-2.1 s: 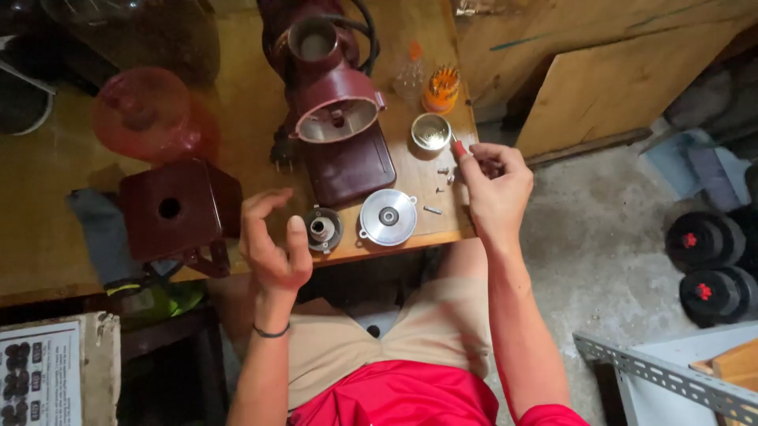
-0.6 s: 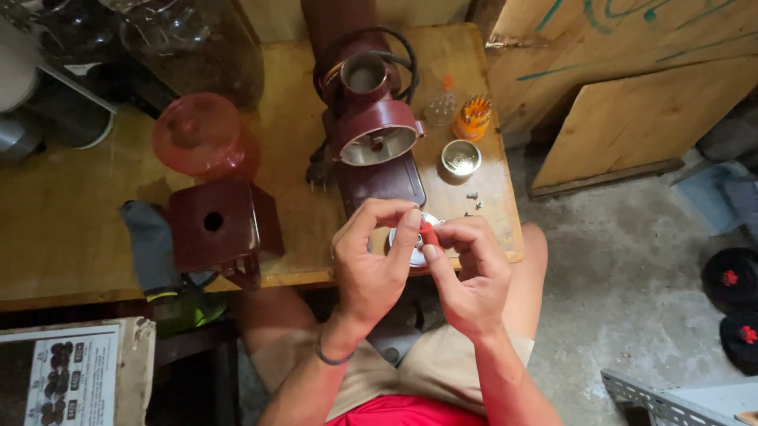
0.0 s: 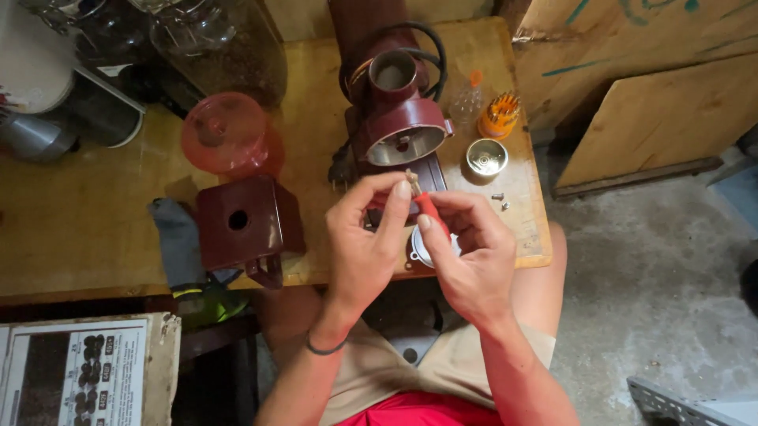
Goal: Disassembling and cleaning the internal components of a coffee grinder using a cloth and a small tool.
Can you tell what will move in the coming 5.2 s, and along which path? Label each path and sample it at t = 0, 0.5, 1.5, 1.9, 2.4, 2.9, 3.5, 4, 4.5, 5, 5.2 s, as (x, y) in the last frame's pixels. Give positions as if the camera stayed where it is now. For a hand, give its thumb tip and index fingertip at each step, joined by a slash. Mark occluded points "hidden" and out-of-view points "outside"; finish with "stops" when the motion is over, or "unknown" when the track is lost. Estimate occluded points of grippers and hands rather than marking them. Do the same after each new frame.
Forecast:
red-handled screwdriver: (429, 209) (449, 172) (456, 170) (453, 174) (446, 165) (445, 171) (451, 176) (446, 184) (485, 225) (487, 234) (473, 242)
small thin screw: (410, 174) (431, 132) hidden hidden hidden hidden hidden hidden (452, 223) (465, 217) (450, 215)
left hand: (404, 185)/(414, 181) (383, 172)/(375, 135) (405, 168)/(379, 135) (419, 153)/(411, 128) (424, 141)/(414, 116) (436, 143)/(413, 117) (435, 140)/(410, 117) (433, 147)/(411, 115) (454, 228)/(452, 202) (469, 227)/(469, 216) (451, 211)/(453, 213)
right hand: (422, 214)/(430, 193) (441, 170)/(447, 157) (446, 157)/(447, 170) (442, 159)/(441, 177) (435, 154)/(439, 158) (429, 157)/(433, 164) (436, 152)/(434, 163) (433, 176)/(438, 165) (467, 227)/(480, 212) (469, 232)/(482, 221) (458, 240)/(474, 217)

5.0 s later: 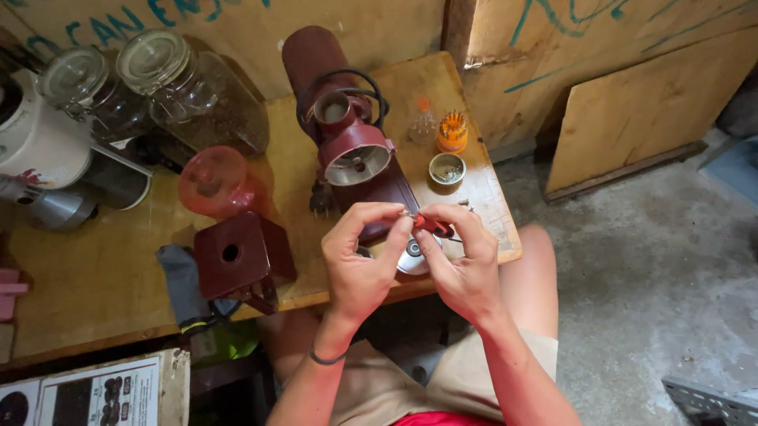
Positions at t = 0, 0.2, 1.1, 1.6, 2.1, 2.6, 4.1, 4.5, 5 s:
red-handled screwdriver: (431, 226) (420, 235) (397, 182) (391, 190) (394, 185) (409, 185) (384, 167) (405, 177) (380, 181)
left hand: (408, 220)/(405, 210) (392, 209)/(392, 210) (351, 186)/(325, 154) (364, 178)/(329, 150) (366, 170)/(330, 148) (344, 175)/(332, 152) (338, 112)/(338, 88) (335, 112)/(339, 91) (338, 116)/(343, 96)
right hand: (418, 228)/(422, 215) (408, 235)/(415, 212) (382, 171)/(393, 163) (377, 170)/(391, 171) (379, 166)/(392, 165) (391, 158)/(403, 162) (380, 169)/(393, 182) (385, 151)/(393, 185) (377, 158)/(367, 184)

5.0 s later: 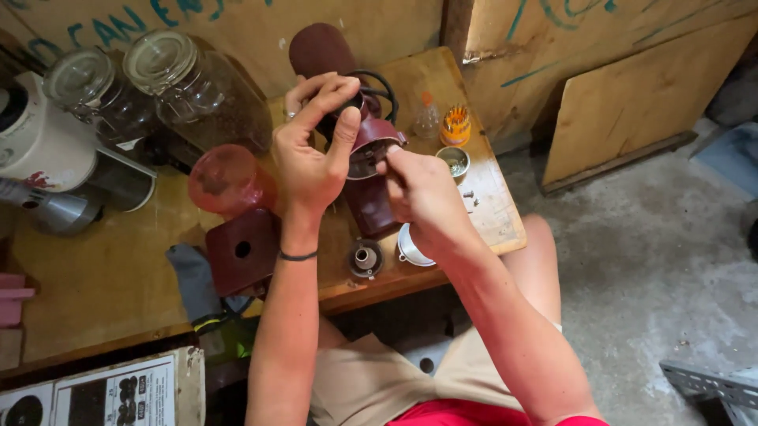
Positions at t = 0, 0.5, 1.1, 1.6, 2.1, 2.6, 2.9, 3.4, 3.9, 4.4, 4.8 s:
red-handled screwdriver: (393, 173) (398, 168) (397, 182) (388, 191) (378, 191) (372, 187) (372, 187) (367, 185) (374, 187) hidden hidden
left hand: (356, 109)/(358, 90) (352, 111)/(354, 90) (348, 110)/(352, 87) (319, 156)/(324, 135) (339, 175)/(333, 155) (339, 171)/(329, 154) (343, 170)/(332, 157) (342, 172)/(333, 162) (344, 175)/(334, 163) (335, 170)/(327, 150) (333, 161)/(337, 139)
right hand: (390, 150)/(381, 176) (389, 158)/(403, 189) (382, 175)/(400, 204) (377, 190)/(382, 174) (369, 179)/(371, 175) (363, 179)/(369, 171) (363, 179)/(370, 168) (357, 177)/(361, 187) (358, 175)/(355, 194) (354, 171)/(351, 186) (359, 165)/(342, 182)

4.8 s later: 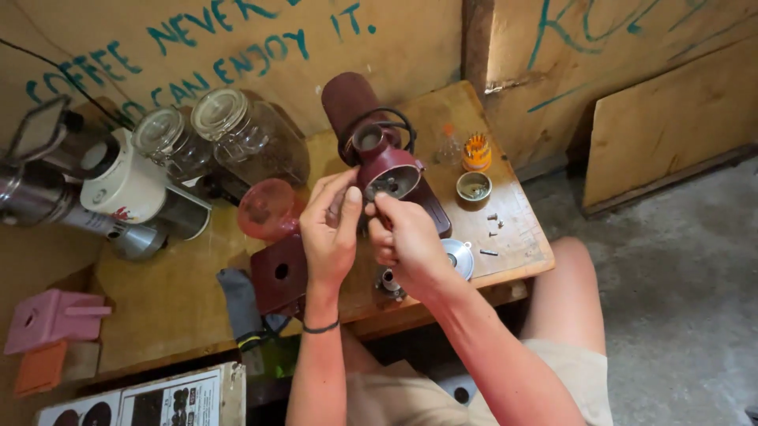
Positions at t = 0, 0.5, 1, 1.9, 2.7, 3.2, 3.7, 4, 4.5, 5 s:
red-handled screwdriver: hidden hidden hidden (427, 235) (511, 232) (562, 230) (540, 234) (531, 230) (489, 184) (469, 187)
small thin screw: hidden hidden hidden (411, 220) (472, 249) hidden hidden hidden hidden (470, 232)
left hand: (354, 191)/(358, 172) (366, 196)/(360, 171) (363, 195)/(359, 169) (410, 224)/(406, 209) (468, 245)/(467, 248) (477, 223)/(477, 224) (483, 227)/(479, 228) (484, 229)/(479, 230) (482, 230)/(476, 229) (454, 220)/(461, 212)
right hand: (379, 193)/(364, 209) (374, 195)/(372, 224) (377, 206)/(391, 213) (417, 238)/(415, 224) (472, 257)/(469, 244) (548, 219)/(544, 209) (524, 227)/(523, 219) (515, 225)/(515, 218) (487, 185)/(476, 185) (472, 189)/(469, 190)

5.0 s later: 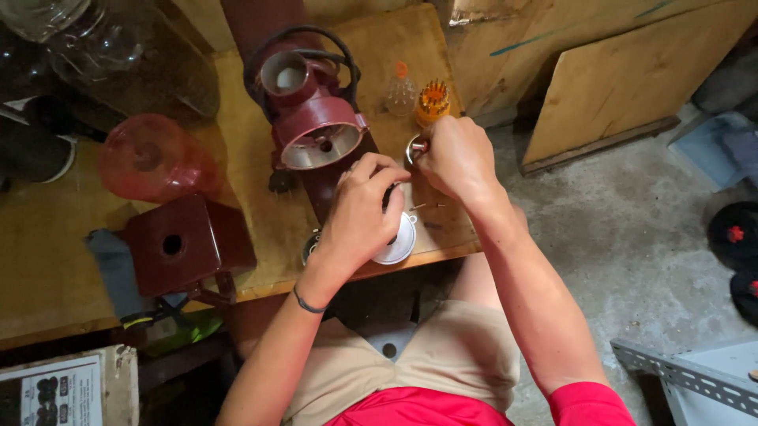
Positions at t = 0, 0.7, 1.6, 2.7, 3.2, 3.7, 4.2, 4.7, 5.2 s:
red-handled screwdriver: (422, 147) (467, 181) (411, 212) (389, 239) (374, 183) (365, 171) (370, 180) (365, 178) (358, 178)
small metal screw: hidden (418, 178) (391, 205) (367, 223) (347, 144) (340, 138) hidden hidden hidden
left hand: (401, 190)/(409, 180) (412, 189)/(418, 165) (375, 207)/(375, 195) (361, 223)/(364, 216) (306, 206)/(306, 229) (234, 166)/(227, 160) (243, 88)/(269, 46) stops
right hand: (424, 150)/(421, 150) (418, 182)/(417, 177) (396, 217)/(404, 195) (366, 238)/(372, 224) (355, 166)/(370, 158) (347, 155)/(359, 148) (353, 147)/(362, 155) (361, 169)/(351, 177) (340, 159)/(351, 155)

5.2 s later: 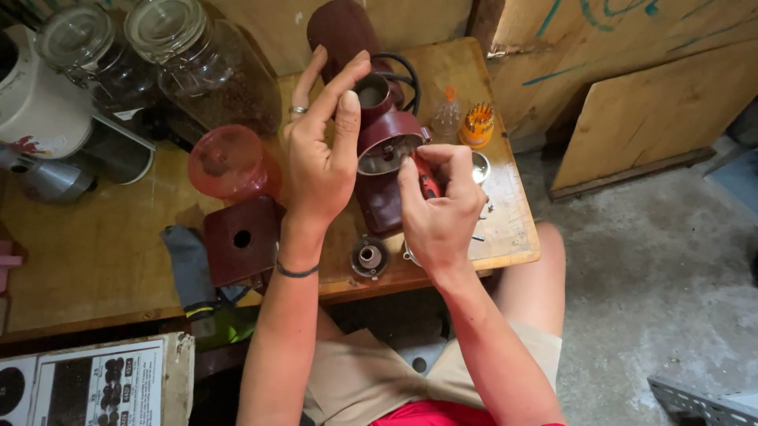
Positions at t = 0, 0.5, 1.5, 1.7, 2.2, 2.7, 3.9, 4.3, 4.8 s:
red-handled screwdriver: (425, 178) (444, 186) (517, 216) (541, 202) (529, 203) (524, 200) (528, 201) (517, 207) (510, 210)
small thin screw: hidden hidden (471, 216) (471, 216) (471, 216) (471, 216) hidden (497, 199) (497, 202)
left hand: (351, 98)/(369, 67) (356, 104)/(353, 55) (439, 209)/(442, 211) (461, 205)/(463, 203) (474, 203)/(477, 201) (472, 204)/(476, 199) (484, 213)/(471, 215) (491, 206)/(486, 202) (493, 199)/(491, 199)
right hand: (410, 160)/(421, 157) (424, 174)/(442, 163) (506, 219)/(512, 205) (534, 203)/(541, 191) (518, 198)/(525, 184) (514, 200)/(521, 186) (519, 202)/(523, 188) (510, 209)/(510, 195) (503, 213)/(502, 199)

